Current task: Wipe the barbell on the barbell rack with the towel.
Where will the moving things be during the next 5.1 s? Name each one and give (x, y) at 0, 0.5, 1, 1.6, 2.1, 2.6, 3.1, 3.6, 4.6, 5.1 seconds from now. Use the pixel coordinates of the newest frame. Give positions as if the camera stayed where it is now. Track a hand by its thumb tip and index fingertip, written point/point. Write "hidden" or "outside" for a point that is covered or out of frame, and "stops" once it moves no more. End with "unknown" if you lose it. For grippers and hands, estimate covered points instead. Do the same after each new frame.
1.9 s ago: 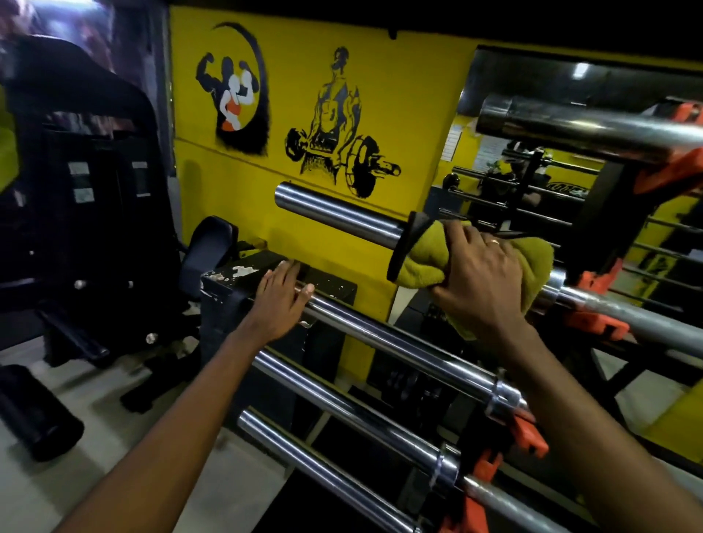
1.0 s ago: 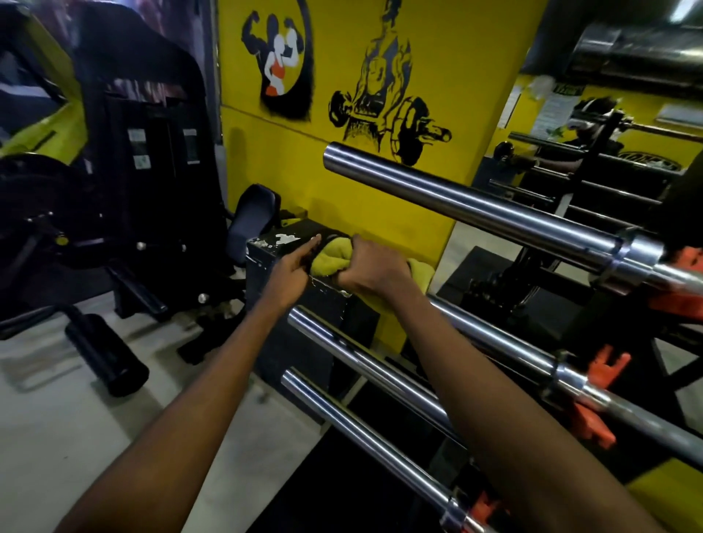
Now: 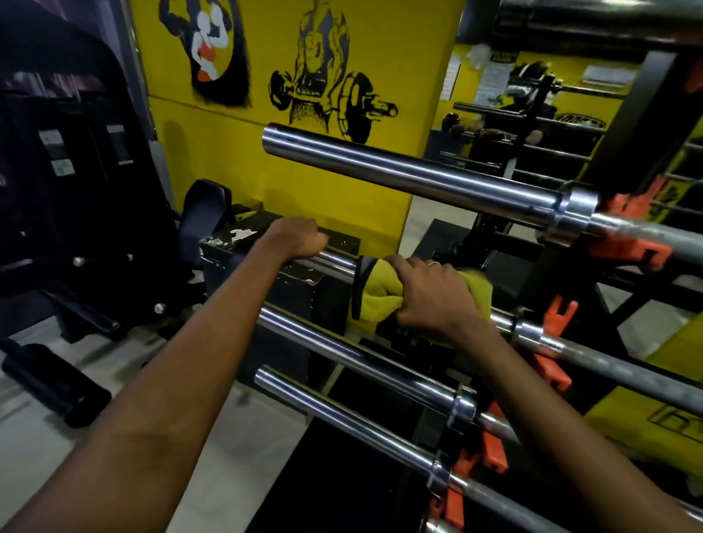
yellow-green towel with dark trim: (415, 295) (352, 287) (449, 311) (432, 311) (457, 316) (463, 316) (514, 329) (666, 398) outside outside
left hand: (322, 234)/(304, 245) (271, 218)/(290, 227) (345, 257)/(343, 252) (338, 209)/(349, 214) (336, 234)/(329, 257) (375, 239)/(372, 263) (389, 247)/(377, 268) (535, 332)/(504, 311) (575, 367)/(569, 336) (672, 391)/(658, 353)
right hand: (383, 305)/(387, 259) (324, 299)/(309, 247) (409, 323)/(416, 268) (389, 330)/(404, 266) (436, 334)/(408, 276) (437, 327)/(441, 281) (501, 340)/(490, 288) (642, 404)/(627, 351) outside outside

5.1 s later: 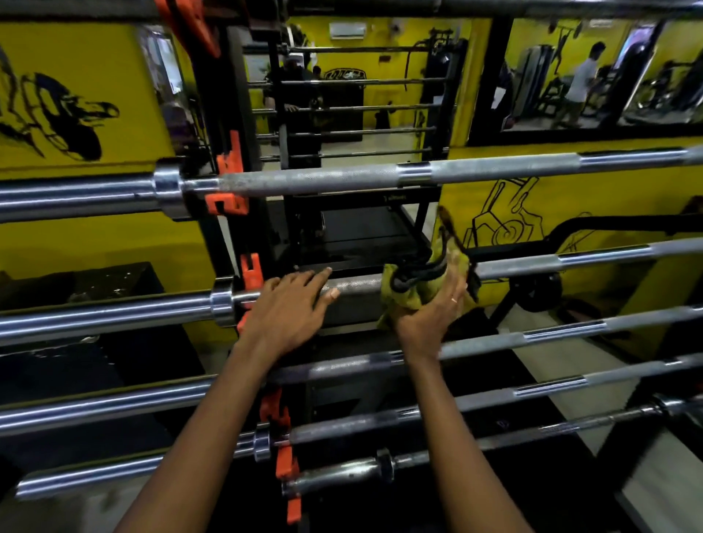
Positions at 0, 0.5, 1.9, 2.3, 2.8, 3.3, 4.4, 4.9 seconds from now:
yellow-green towel with dark trim: (426, 280) (404, 301) (492, 275) (512, 274) (495, 298) (555, 268) (556, 293) (616, 251)
left hand: (333, 289)/(328, 263) (346, 276)/(342, 274) (435, 303)/(443, 260) (444, 290)/(454, 248) (445, 293)/(456, 252) (481, 296)/(492, 250) (502, 263)/(517, 238) (533, 265)/(535, 241)
right hand: (390, 280)/(448, 262) (419, 273)/(416, 275) (473, 294)/(507, 253) (489, 290)/(540, 262) (530, 278)/(505, 270) (539, 268)/(572, 253) (582, 265)/(568, 272) (593, 236)/(618, 239)

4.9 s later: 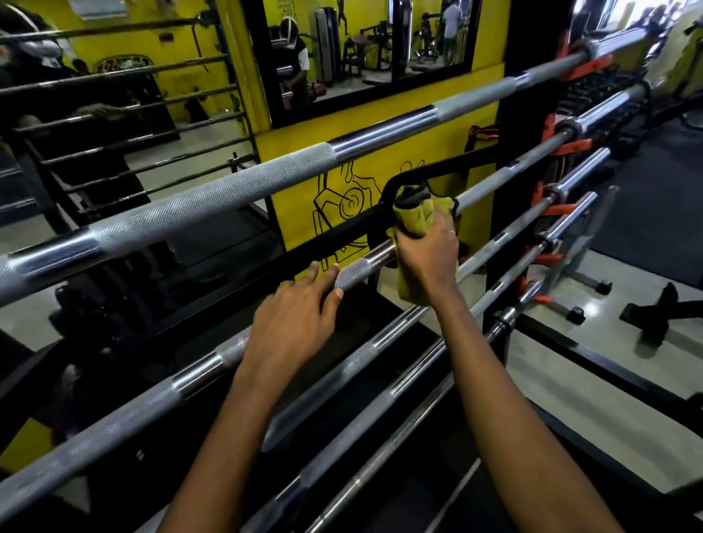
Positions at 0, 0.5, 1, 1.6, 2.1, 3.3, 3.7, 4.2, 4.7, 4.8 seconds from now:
yellow-green towel with dark trim: (417, 229) (429, 238) (424, 259) (431, 225) (454, 225) (468, 198) (488, 194) (482, 212) (505, 178) (509, 174)
left hand: (340, 286)/(335, 252) (372, 265)/(362, 242) (375, 264)/(364, 238) (379, 267)/(377, 226) (403, 266)/(394, 220) (426, 236)/(413, 209) (446, 236)/(438, 192) (447, 218)/(435, 197) (466, 206)/(448, 190) (473, 199)/(448, 195)
right hand: (391, 223)/(417, 212) (419, 224)/(428, 226) (407, 241)/(439, 233) (410, 227)/(428, 205) (444, 201)/(442, 208) (444, 200)/(466, 173) (477, 174)/(490, 176) (482, 181)/(486, 192) (489, 169)/(509, 158) (487, 165)/(503, 155)

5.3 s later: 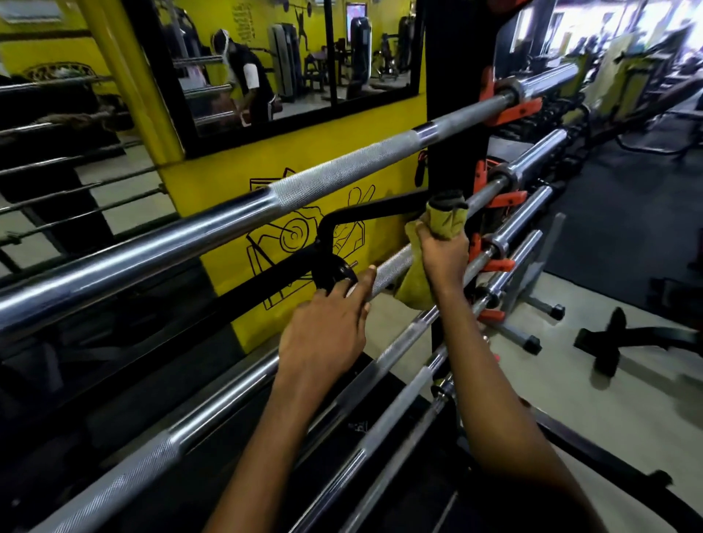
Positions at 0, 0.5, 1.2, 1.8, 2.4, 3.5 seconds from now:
yellow-green towel with dark trim: (434, 236) (426, 269) (441, 222) (445, 228) (466, 230) (486, 194)
left hand: (373, 298)/(374, 254) (378, 302)/(375, 253) (417, 284)/(394, 237) (437, 267)/(421, 224) (446, 261)/(430, 217) (463, 237)/(456, 196)
right hand: (413, 221)/(431, 222) (427, 231)/(434, 241) (417, 221)/(435, 215) (442, 224)/(457, 200) (479, 199)/(470, 209) (475, 199)/(496, 179)

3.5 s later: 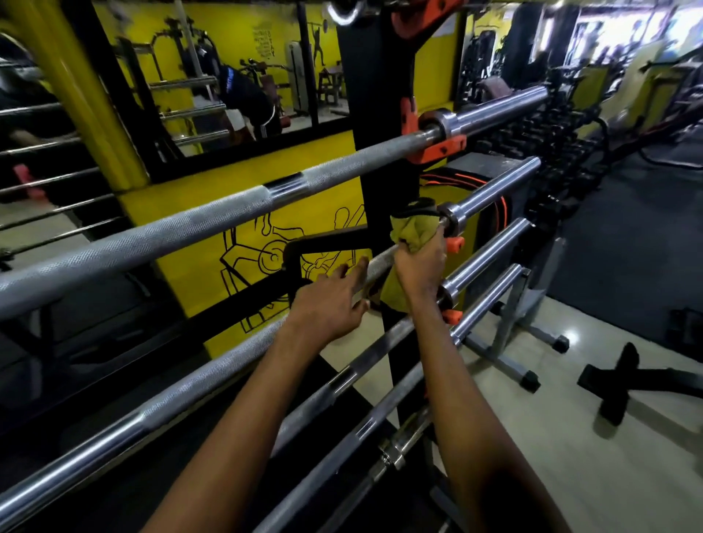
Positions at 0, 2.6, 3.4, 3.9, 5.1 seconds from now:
yellow-green towel with dark trim: (412, 242) (478, 231) (491, 188) (508, 185) (524, 169)
left hand: (370, 297)/(364, 249) (471, 226)/(457, 197) (476, 222)/(460, 197) (473, 212)/(464, 188) (496, 198)/(486, 174)
right hand: (398, 248)/(425, 224) (491, 207)/(473, 213) (481, 179)/(489, 182) (503, 170)/(504, 180) (521, 156)/(526, 159)

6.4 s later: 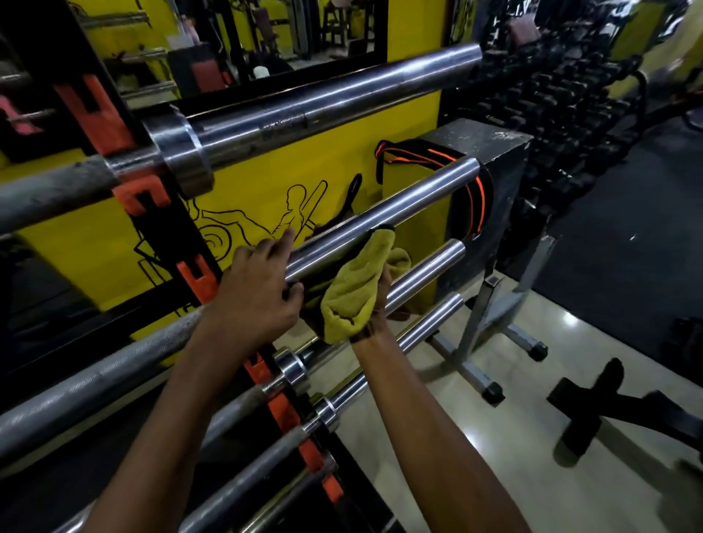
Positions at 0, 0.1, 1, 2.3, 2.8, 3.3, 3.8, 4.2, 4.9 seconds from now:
yellow-green towel with dark trim: (356, 282) (353, 284) (407, 273) hidden (392, 317) (357, 324) (336, 338) (349, 348) (329, 365)
left hand: (303, 281)/(288, 220) (301, 281)/(278, 213) (341, 360)/(337, 323) (314, 357)/(309, 334) (311, 382)/(301, 342) (295, 406)/(289, 364) (233, 424)/(232, 395) (241, 428)/(228, 396) (210, 451)/(202, 411)
right hand: (368, 252)/(352, 266) (358, 247)/(341, 259) (398, 275)/(416, 259) unknown

